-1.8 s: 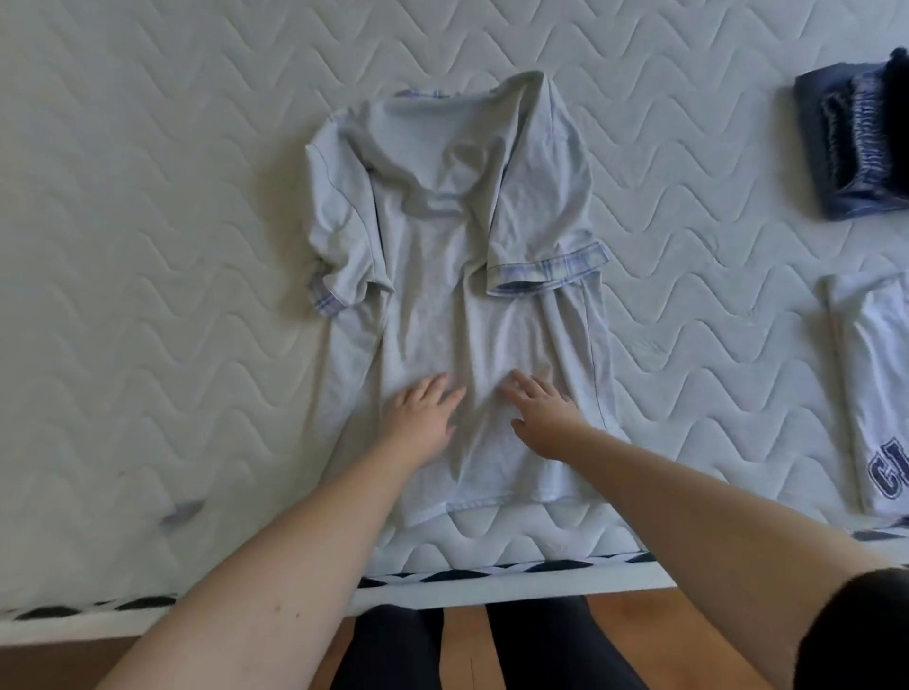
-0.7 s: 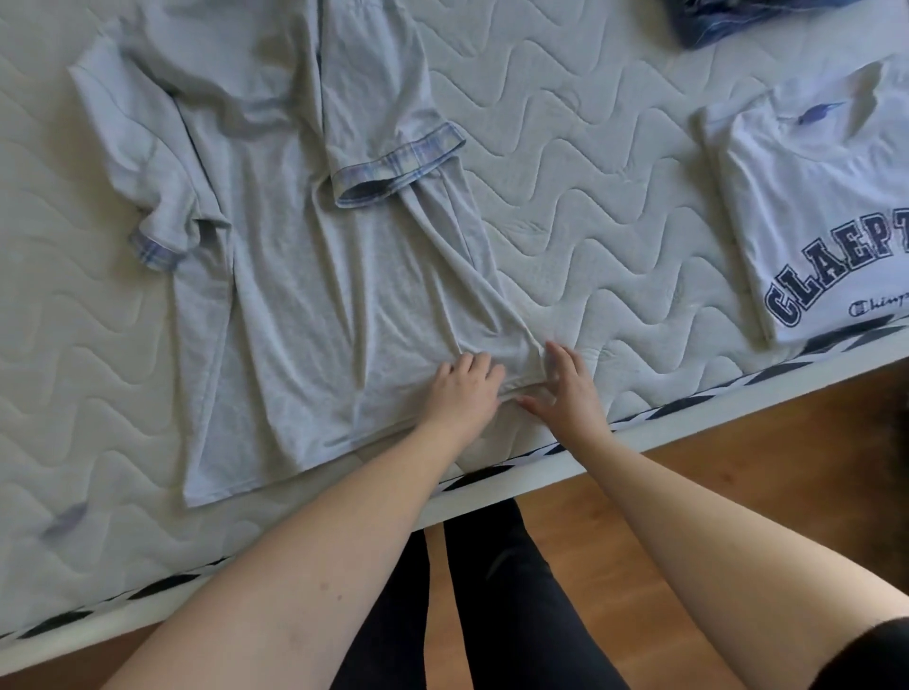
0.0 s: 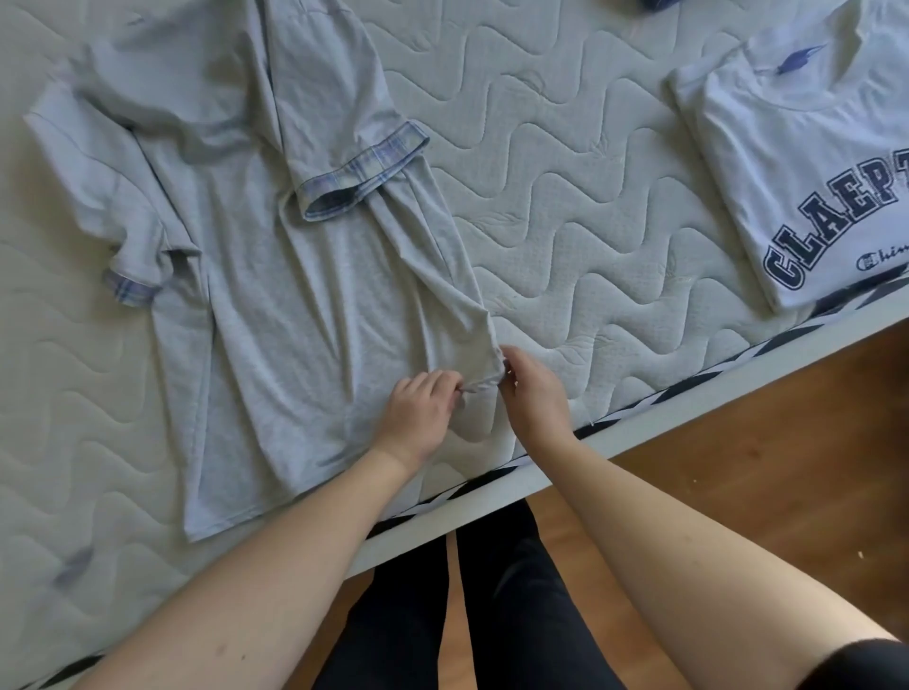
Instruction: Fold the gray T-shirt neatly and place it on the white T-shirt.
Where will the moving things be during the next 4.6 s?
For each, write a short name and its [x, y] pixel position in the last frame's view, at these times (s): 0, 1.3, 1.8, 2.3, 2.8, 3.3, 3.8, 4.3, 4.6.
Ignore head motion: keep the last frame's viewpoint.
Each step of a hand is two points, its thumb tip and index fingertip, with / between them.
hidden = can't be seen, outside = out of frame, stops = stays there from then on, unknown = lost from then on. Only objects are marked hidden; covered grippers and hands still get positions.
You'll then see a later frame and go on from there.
gray T-shirt with plaid trim: [284, 256] [258, 259] [218, 266] [213, 276] [188, 286] [64, 328] outside hidden hidden
left hand: [455, 392]/[454, 388] [350, 439]/[357, 421] [207, 546]/[193, 510] [200, 532]/[191, 520] [145, 540]/[141, 523] outside outside unknown
right hand: [499, 371]/[491, 356] [456, 401]/[435, 360] [379, 415]/[358, 391] [372, 414]/[356, 391] [378, 395]/[356, 375] [552, 314]/[513, 272] outside unknown

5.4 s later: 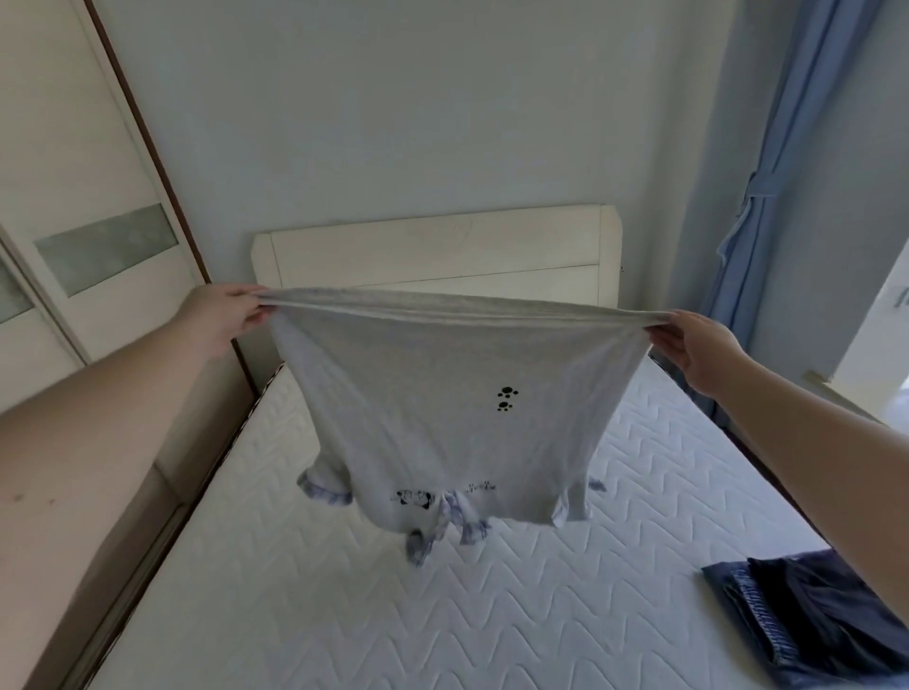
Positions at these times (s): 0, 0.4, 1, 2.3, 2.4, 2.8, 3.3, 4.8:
gray T-shirt with plaid trim: [452, 413] [456, 512] outside outside outside outside outside outside
left hand: [262, 297]/[273, 294] [255, 519]/[257, 521] outside outside outside outside outside [353, 682]/[367, 645]
right hand: [666, 318]/[657, 315] [643, 498]/[642, 500] outside outside outside outside outside [383, 675]/[387, 630]

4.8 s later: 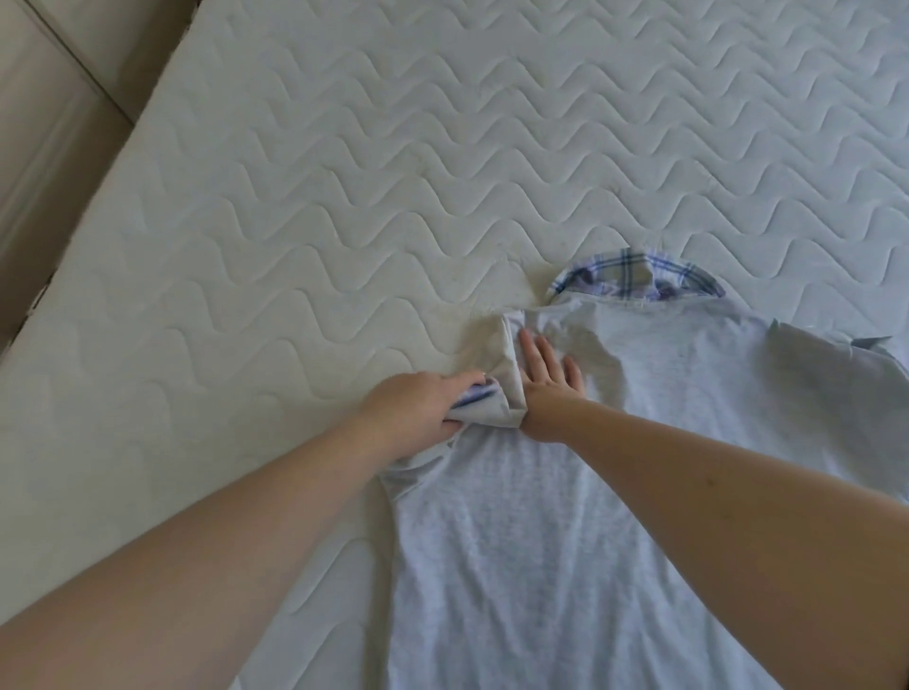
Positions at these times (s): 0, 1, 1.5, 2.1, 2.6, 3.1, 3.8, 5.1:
gray T-shirt with plaid trim: [646, 519] [653, 522] [659, 521] [664, 528] [659, 551] [666, 563] [662, 572] [691, 606]
left hand: [465, 417]/[488, 367] [341, 392]/[355, 389] [309, 366]/[326, 391] [346, 452]/[329, 454] [300, 462]/[300, 475] [315, 491]/[312, 518] [343, 515]/[310, 498] [717, 563]/[718, 495]
right hand: [502, 408]/[506, 347] [484, 400]/[502, 337] [421, 422]/[424, 364] [378, 471]/[384, 454] [375, 504]/[407, 416] [395, 525]/[416, 457] [462, 523]/[474, 458] [827, 519]/[839, 455]

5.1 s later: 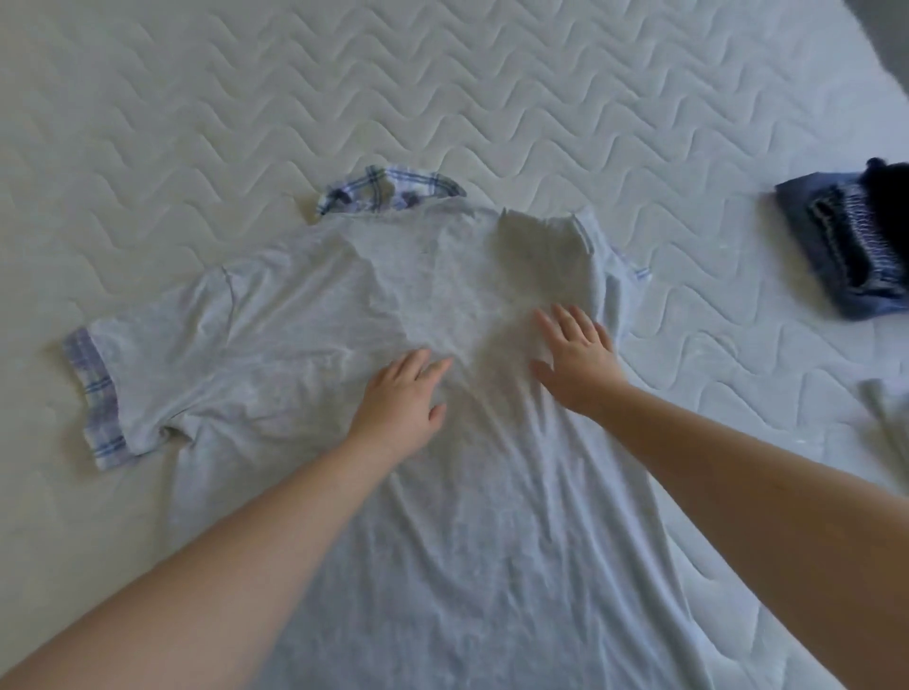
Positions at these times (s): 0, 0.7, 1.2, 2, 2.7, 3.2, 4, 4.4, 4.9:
gray T-shirt with plaid trim: [426, 441] [437, 411] [443, 399] [466, 382] [456, 388] [461, 394] [489, 384] [486, 383] [477, 396]
left hand: [443, 404]/[446, 354] [561, 367]/[561, 304] [542, 256]/[551, 219] [554, 256]/[557, 239] [562, 215]/[540, 226] [572, 229]/[559, 232] [676, 247]/[670, 244] [676, 245]/[678, 239] [657, 224]/[664, 216]
right hand: [531, 355]/[540, 305] [616, 269]/[629, 260] [678, 332]/[684, 295] [659, 225]/[656, 205] [645, 319]/[664, 325] [676, 334]/[667, 335] [690, 334]/[693, 355] [666, 344]/[691, 360] [681, 307]/[679, 321]

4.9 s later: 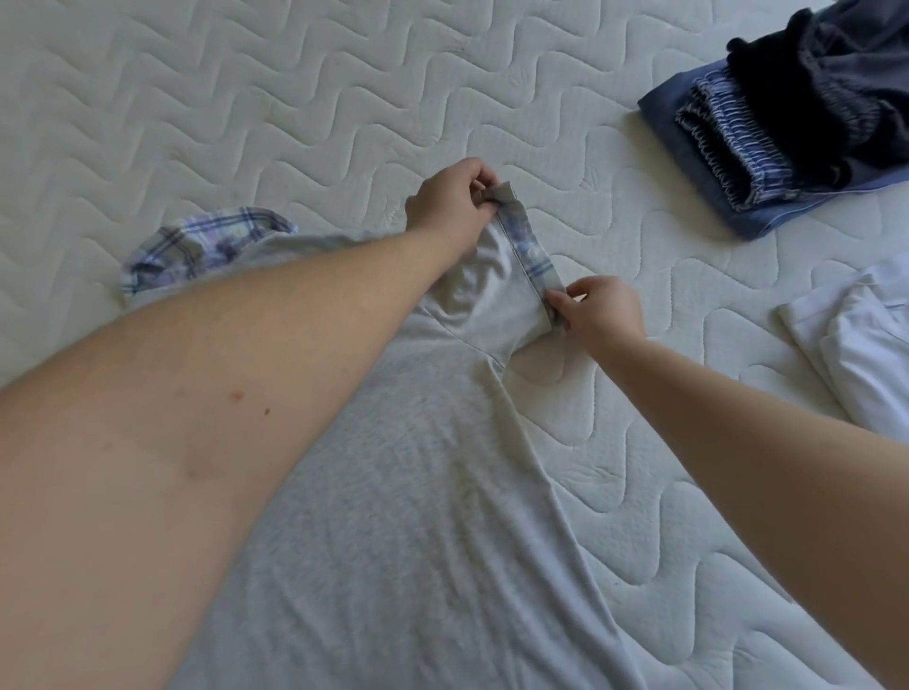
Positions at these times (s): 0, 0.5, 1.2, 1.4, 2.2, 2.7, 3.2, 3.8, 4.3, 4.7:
gray T-shirt with plaid trim: [327, 469] [284, 494] [244, 531] [245, 532] [260, 511] [278, 500] [276, 501] [276, 535] [261, 570] [245, 576]
left hand: [492, 201]/[495, 190] [380, 262]/[370, 242] [183, 413]/[184, 402] [197, 395]/[193, 409] [291, 224]/[287, 261] [325, 277]/[334, 224] [326, 294]/[303, 280] [396, 527]/[410, 459] [395, 507]/[413, 489] [365, 461]/[399, 426]
right hand: [549, 286]/[554, 301] [460, 310]/[472, 324] [256, 459]/[272, 448] [266, 507]/[270, 453] [337, 349]/[329, 294] [323, 393]/[334, 333] [316, 407]/[330, 349] [466, 580]/[459, 503] outside/[605, 677] outside

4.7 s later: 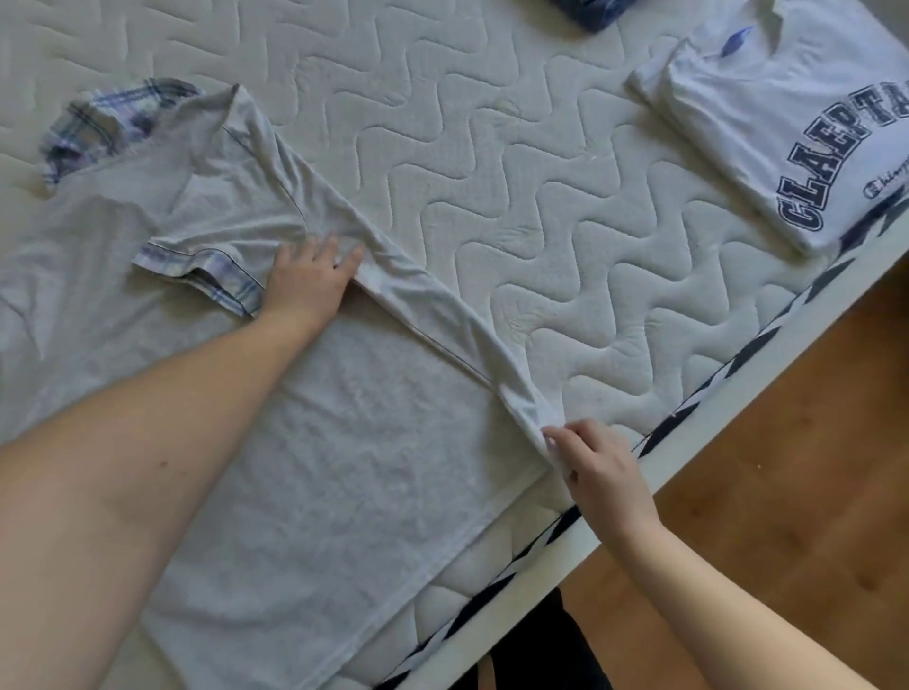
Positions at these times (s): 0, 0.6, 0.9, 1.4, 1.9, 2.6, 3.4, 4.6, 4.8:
gray T-shirt with plaid trim: [249, 363] [262, 373] [263, 375] [260, 374] [261, 373] [266, 381] [238, 374] [213, 342] [204, 336]
left hand: [329, 272]/[350, 241] [279, 260]/[301, 221] [267, 268]/[275, 223] [217, 250]/[235, 217] [304, 282]/[331, 246] [379, 370]/[430, 337] [328, 367]/[336, 320] [124, 250]/[118, 264] [123, 235]/[98, 232]
right hand: [571, 461]/[555, 432] [585, 471]/[554, 412] [584, 474]/[566, 409] [542, 483]/[509, 436] [503, 501]/[486, 457] [545, 469]/[538, 448] [427, 428]/[443, 419] [230, 300]/[248, 333] [261, 234]/[266, 262]

